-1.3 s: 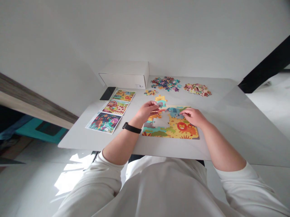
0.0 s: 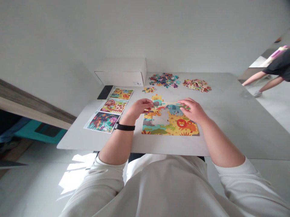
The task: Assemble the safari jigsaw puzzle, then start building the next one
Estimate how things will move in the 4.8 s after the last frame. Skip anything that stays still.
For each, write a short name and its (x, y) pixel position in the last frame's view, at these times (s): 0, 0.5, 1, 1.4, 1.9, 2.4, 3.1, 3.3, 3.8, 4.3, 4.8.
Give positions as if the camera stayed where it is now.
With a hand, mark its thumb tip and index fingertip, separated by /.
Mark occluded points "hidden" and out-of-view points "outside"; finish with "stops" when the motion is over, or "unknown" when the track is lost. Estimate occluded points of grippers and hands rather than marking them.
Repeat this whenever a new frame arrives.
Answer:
yellow and teal puzzle piece: (157, 101) (161, 107) (160, 115) (156, 119) stops
left hand: (155, 105)/(152, 104) (159, 109)/(156, 109) (155, 110)/(153, 111) (152, 111)/(150, 109) (150, 117)/(151, 111) (151, 118)/(152, 112) (150, 117)/(152, 111) (150, 117)/(152, 111) (151, 117)/(152, 112) (150, 116)/(152, 112) (150, 115)/(152, 112)
right hand: (181, 108)/(176, 103) (166, 112)/(162, 103) (165, 118)/(161, 114) (161, 123)/(158, 120) (160, 124)/(157, 121) (161, 125)/(158, 121) (161, 124)/(157, 121) (161, 124)/(157, 122) (160, 126)/(155, 126) (161, 125)/(158, 124) (162, 124)/(159, 124)

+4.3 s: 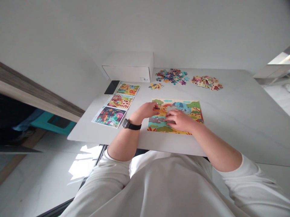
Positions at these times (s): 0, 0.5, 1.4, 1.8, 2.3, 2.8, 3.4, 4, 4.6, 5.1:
yellow puzzle piece with dark blue figure: (152, 87) (152, 87) (152, 87) (153, 86) (154, 86) (150, 85) (174, 107) (174, 114) (173, 117) (173, 117)
left hand: (156, 113)/(158, 108) (156, 112)/(158, 108) (149, 89)/(147, 84) (152, 90)/(149, 83) (154, 90)/(150, 86) (152, 89)/(149, 84) (175, 112)/(170, 107) (170, 110)/(170, 109) (167, 113)/(167, 112) (167, 120)/(167, 112)
right hand: (167, 123)/(163, 122) (168, 121)/(165, 121) (190, 104)/(187, 104) (189, 104)/(186, 105) (188, 105)/(184, 105) (189, 105)/(185, 105) (179, 108)/(176, 103) (176, 113)/(175, 111) (175, 116)/(174, 114) (175, 116)/(173, 114)

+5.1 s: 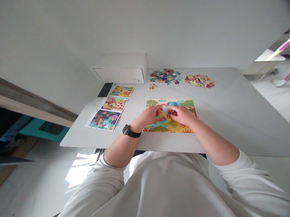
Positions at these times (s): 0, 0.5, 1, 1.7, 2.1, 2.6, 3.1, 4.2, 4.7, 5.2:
yellow and orange puzzle piece: (153, 86) (153, 86) (153, 86) (153, 86) (153, 86) (153, 86) (153, 86) (153, 85) (152, 88) (165, 103)
left hand: (162, 119)/(162, 112) (163, 120)/(163, 114) (164, 120)/(163, 115) (163, 118)/(163, 114) (165, 121)/(163, 115) (164, 120)/(163, 115) (157, 106)/(157, 105) (153, 89)/(149, 84) (153, 90)/(151, 88) (166, 100)/(161, 100)
right hand: (170, 115)/(167, 114) (169, 115)/(168, 114) (169, 116)/(168, 115) (174, 112)/(172, 111) (171, 116)/(169, 117) (171, 117)/(168, 118) (170, 118)/(168, 120) (179, 103)/(176, 105) (178, 104)/(176, 106) (175, 107)/(173, 97)

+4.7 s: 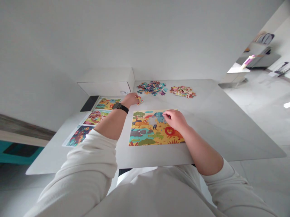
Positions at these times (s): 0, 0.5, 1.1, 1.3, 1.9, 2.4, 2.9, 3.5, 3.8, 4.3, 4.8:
yellow and orange puzzle piece: (140, 100) (149, 116) (152, 119) (152, 120) (153, 120) (153, 120) (153, 120) (153, 120) (153, 120) (153, 120) hidden
left hand: (140, 102)/(139, 100) (150, 114)/(146, 113) (153, 117)/(149, 117) (153, 117)/(150, 118) (144, 113)/(145, 112) (145, 123)/(151, 117) (147, 124)/(149, 122) (152, 128)/(155, 124) (152, 131)/(154, 125) (148, 133)/(152, 124) (140, 136)/(144, 118)
right hand: (164, 115)/(162, 117) (161, 118)/(158, 109) (158, 123)/(153, 115) (158, 123)/(153, 116) (158, 123)/(154, 119) (156, 124)/(153, 122) (158, 122)/(154, 120) (158, 125)/(154, 124) (162, 122)/(158, 120) (160, 126)/(157, 125) (166, 121)/(163, 118)

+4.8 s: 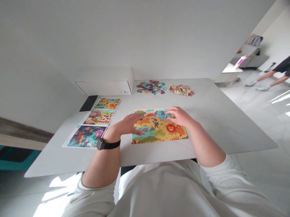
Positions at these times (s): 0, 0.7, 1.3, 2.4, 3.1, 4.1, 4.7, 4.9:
safari jigsaw puzzle: (158, 127) (170, 124) (195, 113) (194, 109) (194, 107) stops
pile of pink and cream puzzle pieces: (182, 90) (182, 90) (182, 90) (182, 90) (182, 90) (181, 87) (180, 84) (180, 84)
left hand: (142, 134)/(145, 117) (154, 134)/(156, 119) (184, 120)/(184, 113) (186, 119)/(184, 112) (183, 114)/(182, 108) (173, 91)/(177, 85) (181, 102)/(183, 95) (181, 118)/(181, 108)
right hand: (167, 118)/(164, 116) (174, 126)/(175, 119) (197, 114)/(199, 110) (196, 111)/(198, 107) (195, 108)/(197, 104) (184, 94)/(184, 86) (201, 99)/(199, 95) (209, 110)/(206, 106)

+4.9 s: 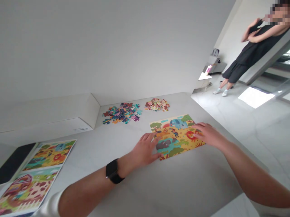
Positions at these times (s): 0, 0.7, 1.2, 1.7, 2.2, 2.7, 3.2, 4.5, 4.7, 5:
safari jigsaw puzzle: (177, 135) (173, 125) (173, 122) (175, 122) stops
pile of blue and purple puzzle pieces: (122, 113) (122, 113) (122, 113) (122, 113) (122, 113) (122, 113) (126, 114) (122, 124) (122, 131) (121, 133)
left hand: (162, 155)/(162, 139) (161, 142)/(158, 131) (160, 140)/(158, 130) (138, 157)/(140, 145) (117, 163)/(119, 150) (117, 136)/(114, 126) (119, 114)/(116, 109) (121, 120)/(121, 115) (121, 126)/(121, 121) (119, 124)/(119, 118)
right hand: (194, 133)/(189, 127) (189, 129)/(188, 123) (188, 126)/(187, 121) (172, 135)/(173, 125) (170, 134)/(172, 125) (149, 126)/(148, 120) (131, 111)/(134, 106) (122, 122)/(123, 114) (122, 129)/(123, 118) (124, 127)/(126, 118)

